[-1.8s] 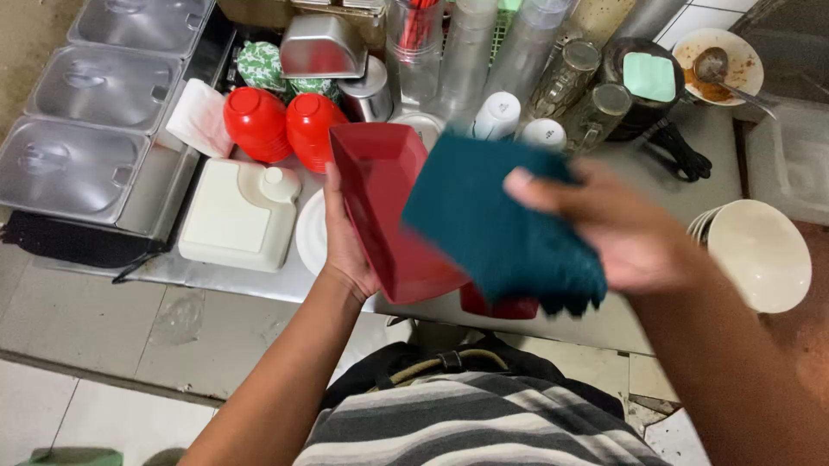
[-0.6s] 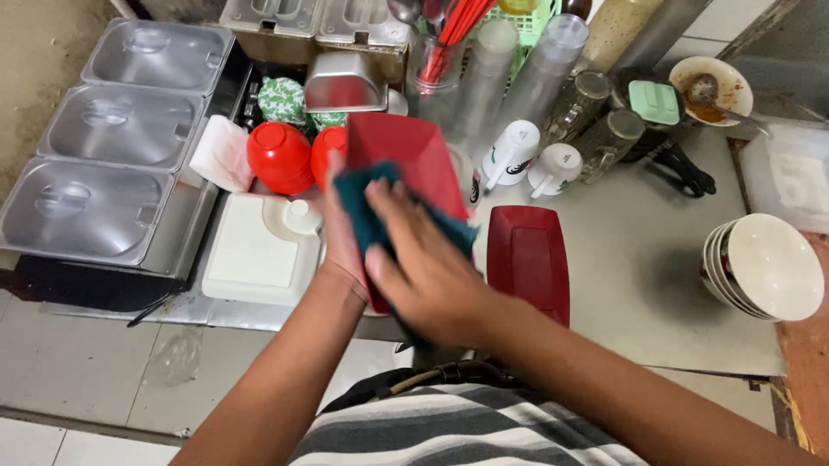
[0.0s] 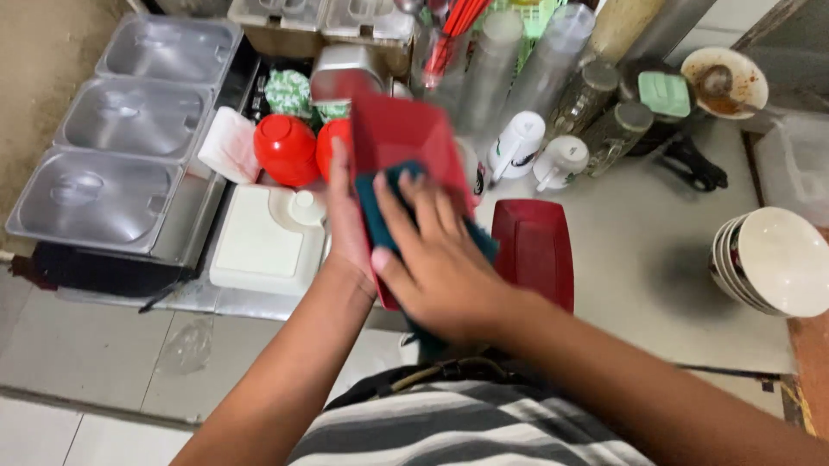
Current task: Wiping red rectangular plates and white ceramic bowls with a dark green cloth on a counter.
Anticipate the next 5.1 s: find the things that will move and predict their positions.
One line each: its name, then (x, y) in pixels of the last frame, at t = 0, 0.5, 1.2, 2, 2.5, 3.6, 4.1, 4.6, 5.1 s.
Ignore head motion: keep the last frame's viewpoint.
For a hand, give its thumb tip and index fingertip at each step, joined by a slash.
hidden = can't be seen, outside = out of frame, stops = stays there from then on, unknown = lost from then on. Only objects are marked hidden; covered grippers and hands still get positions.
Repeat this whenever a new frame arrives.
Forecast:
red rectangular plate: (408, 188) (423, 198) (467, 231) (488, 241) (445, 231) (425, 204) (431, 216) (447, 226) (439, 212)
dark green cloth: (414, 239) (433, 242) (467, 214) (474, 190) (442, 231) (434, 230) (426, 206) (428, 175) (448, 174)
left hand: (332, 150)/(404, 165) (347, 166)/(423, 167) (390, 153)/(467, 152) (427, 156)/(479, 148) (376, 156)/(452, 149) (354, 144)/(434, 140) (348, 156)/(407, 122) (358, 144)/(430, 117) (360, 138)/(430, 117)
right hand: (382, 259)/(381, 186) (400, 244)/(399, 182) (441, 191)/(448, 143) (446, 159)/(461, 102) (422, 192)/(429, 148) (405, 232)/(408, 167) (384, 202)/(385, 142) (386, 158)/(385, 97) (418, 155)/(441, 90)

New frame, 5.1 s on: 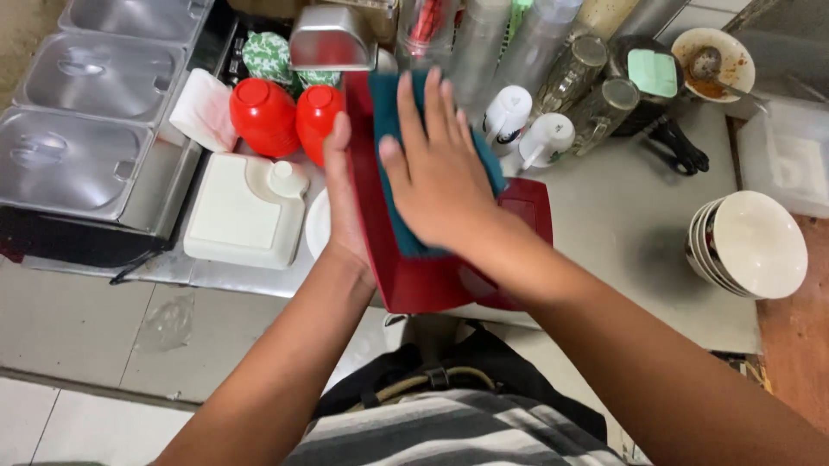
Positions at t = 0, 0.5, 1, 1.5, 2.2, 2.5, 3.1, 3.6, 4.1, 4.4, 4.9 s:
red rectangular plate: (414, 201) (412, 205) (415, 177) (413, 212) (398, 233) (396, 235) (400, 228) (407, 232) (417, 225) (405, 219) (404, 215)
dark green cloth: (425, 162) (416, 209) (491, 247) (509, 304) (408, 190) (403, 189) (410, 196) (418, 192) (418, 199) (399, 263) (395, 251)
left hand: (332, 120)/(407, 101) (355, 131)/(416, 146) (347, 121)/(391, 128) (316, 138)/(438, 143) (333, 150)/(387, 129) (337, 164)/(368, 135) (341, 155)/(403, 130) (355, 151)/(419, 131) (361, 145)/(421, 138) (341, 167)/(411, 153) (340, 176)/(399, 160)
right hand: (394, 140)/(419, 74) (397, 167)/(419, 128) (464, 187)/(451, 195) (479, 212)/(447, 217) (362, 202)/(351, 159) (361, 210)/(345, 163) (369, 197)/(372, 132) (380, 171)/(383, 110) (371, 167)/(371, 116) (365, 257)/(366, 185) (355, 251)/(351, 184)

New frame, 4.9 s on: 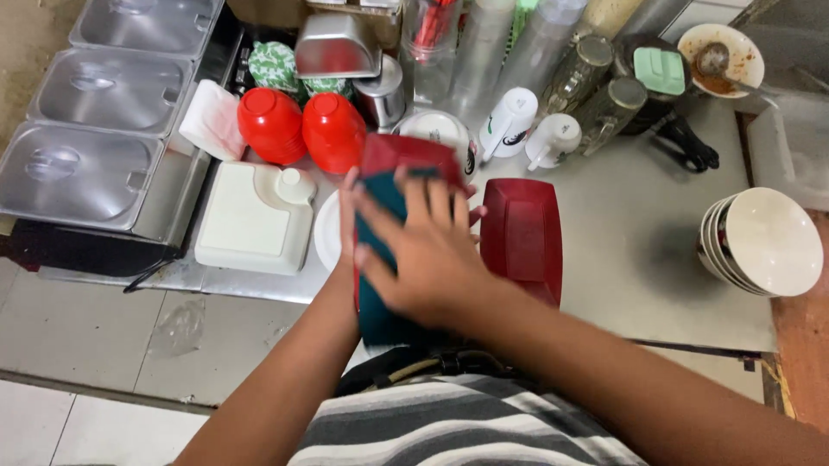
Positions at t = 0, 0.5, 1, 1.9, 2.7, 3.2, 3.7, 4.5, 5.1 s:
red rectangular plate: (412, 220) (413, 216) (420, 229) (413, 221) (459, 221) (483, 205) (473, 218) (481, 207) (481, 200)
dark green cloth: (404, 256) (394, 236) (408, 199) (427, 189) (499, 243) (539, 221) (514, 231) (528, 241) (532, 247)
left hand: (348, 182)/(407, 165) (357, 178)/(387, 142) (363, 164)/(410, 140) (350, 164)/(392, 137) (415, 161)/(447, 170) (433, 155)/(470, 157) (421, 173)/(453, 175) (430, 167)/(458, 164) (432, 155)/(467, 151)
right hand: (364, 258)/(359, 190) (357, 233)/(365, 162) (385, 186)/(395, 118) (402, 170)/(410, 111) (482, 236)/(472, 189) (512, 220)/(506, 160) (494, 232)/(477, 180) (507, 241)/(501, 181) (504, 250)/(505, 181)

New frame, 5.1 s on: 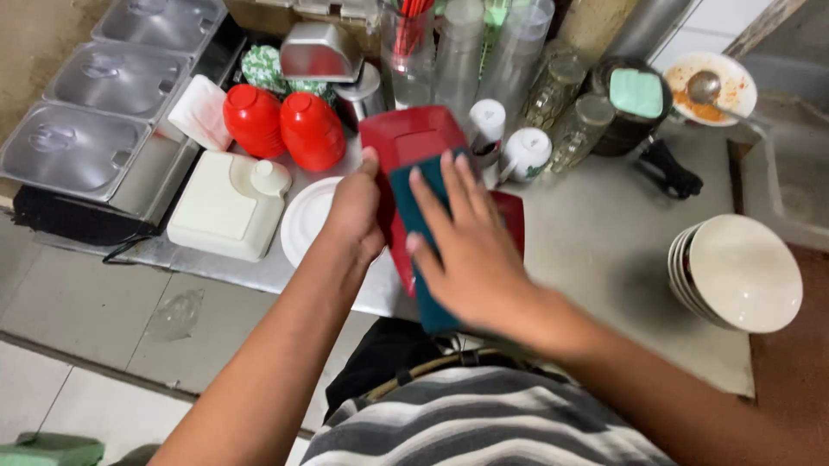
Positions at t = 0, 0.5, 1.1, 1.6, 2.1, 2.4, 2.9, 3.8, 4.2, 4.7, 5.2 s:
red rectangular plate: (421, 197) (416, 200) (440, 208) (448, 231) (440, 225) (441, 196) (410, 194) (417, 209) (444, 222) (417, 196) (397, 200)
dark green cloth: (440, 239) (442, 233) (453, 202) (475, 192) (490, 232) (478, 243) (438, 238) (426, 245) (441, 221) (418, 250) (407, 268)
left hand: (373, 149)/(411, 149) (366, 163)/(399, 160) (383, 164)/(414, 163) (394, 179)/(428, 177) (379, 181)/(402, 208) (392, 170)/(384, 193) (364, 142)/(433, 150) (364, 144)/(444, 171) (378, 144)/(444, 144) (361, 139)/(413, 162) (324, 149)/(422, 148)
right hand: (414, 239)/(417, 173) (417, 228)/(431, 172) (426, 179)/(443, 132) (450, 152)/(467, 117) (474, 169)/(456, 191) (467, 177)/(463, 186) (410, 194)/(408, 185) (407, 223)/(408, 185) (414, 194)/(429, 154) (384, 227)/(402, 173) (373, 257)/(379, 199)

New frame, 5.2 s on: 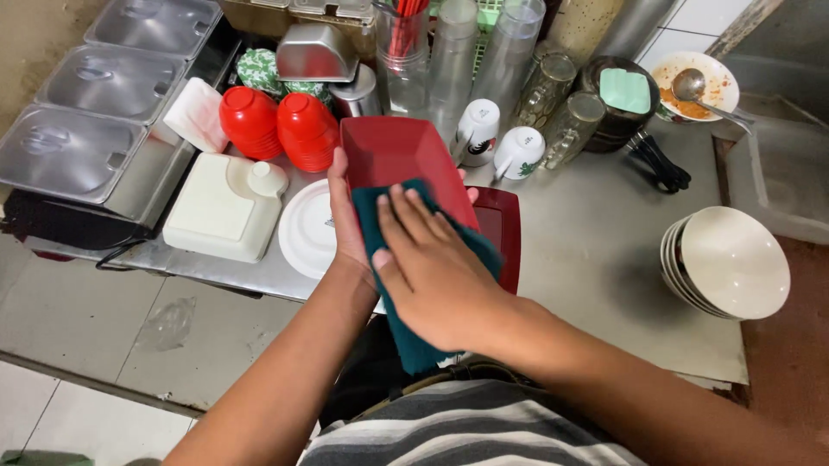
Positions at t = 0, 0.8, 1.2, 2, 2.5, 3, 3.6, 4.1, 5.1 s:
red rectangular plate: (408, 201) (422, 214) (408, 194) (427, 208) (421, 225) (392, 210) (386, 198) (411, 218) (418, 206)
dark green cloth: (417, 269) (432, 214) (428, 233) (484, 196) (432, 173) (413, 199) (419, 193) (450, 159) (450, 168)
left hand: (336, 151)/(432, 149) (356, 152)/(425, 152) (356, 142)/(417, 173) (384, 158)/(401, 165) (377, 156)/(398, 170) (340, 144)/(371, 148) (362, 142)/(379, 146) (403, 149)/(411, 171) (402, 136)/(407, 161)
right hand: (383, 259)/(387, 201) (404, 209)/(419, 159) (423, 255)/(425, 225) (483, 180)/(494, 178) (423, 177)/(431, 129) (406, 204)/(403, 165) (406, 171)/(418, 140) (435, 137)/(447, 119) (446, 154)/(459, 141)

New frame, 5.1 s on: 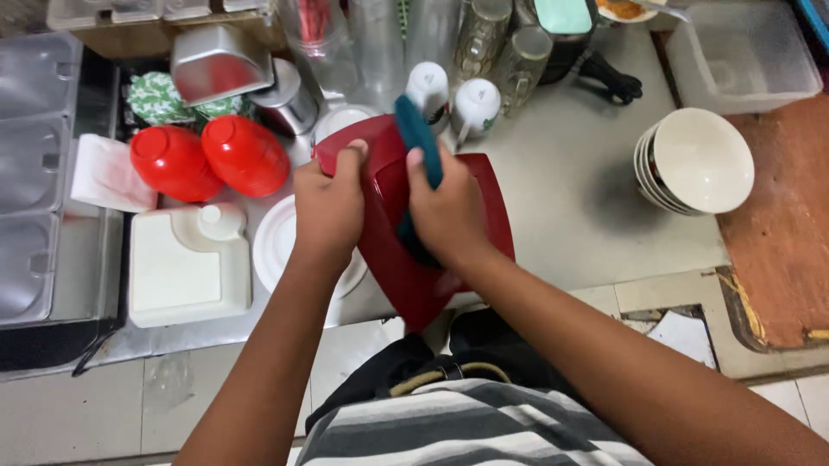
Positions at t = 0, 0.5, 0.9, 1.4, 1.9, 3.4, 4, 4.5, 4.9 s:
red rectangular plate: (399, 214) (379, 217) (373, 232) (354, 236) (334, 214) (350, 220) (425, 218) (373, 213) (370, 190)
dark green cloth: (420, 162) (353, 157) (380, 154) (342, 181) (367, 190) (390, 205) (421, 152) (425, 211) (414, 176)
left hand: (356, 144)/(371, 169) (332, 155)/(352, 175) (335, 174)/(353, 199) (297, 163)/(323, 188) (251, 154)/(284, 158) (266, 172)/(296, 171) (344, 155)/(369, 165) (287, 188)/(316, 196) (280, 192)/(297, 188)
right hand: (411, 150)/(418, 128) (359, 160)/(358, 113) (368, 160)/(362, 120) (351, 185)/(341, 143) (362, 193)/(354, 152) (391, 215)/(383, 168) (407, 153)/(395, 116) (440, 233)/(406, 191) (448, 214)/(401, 154)

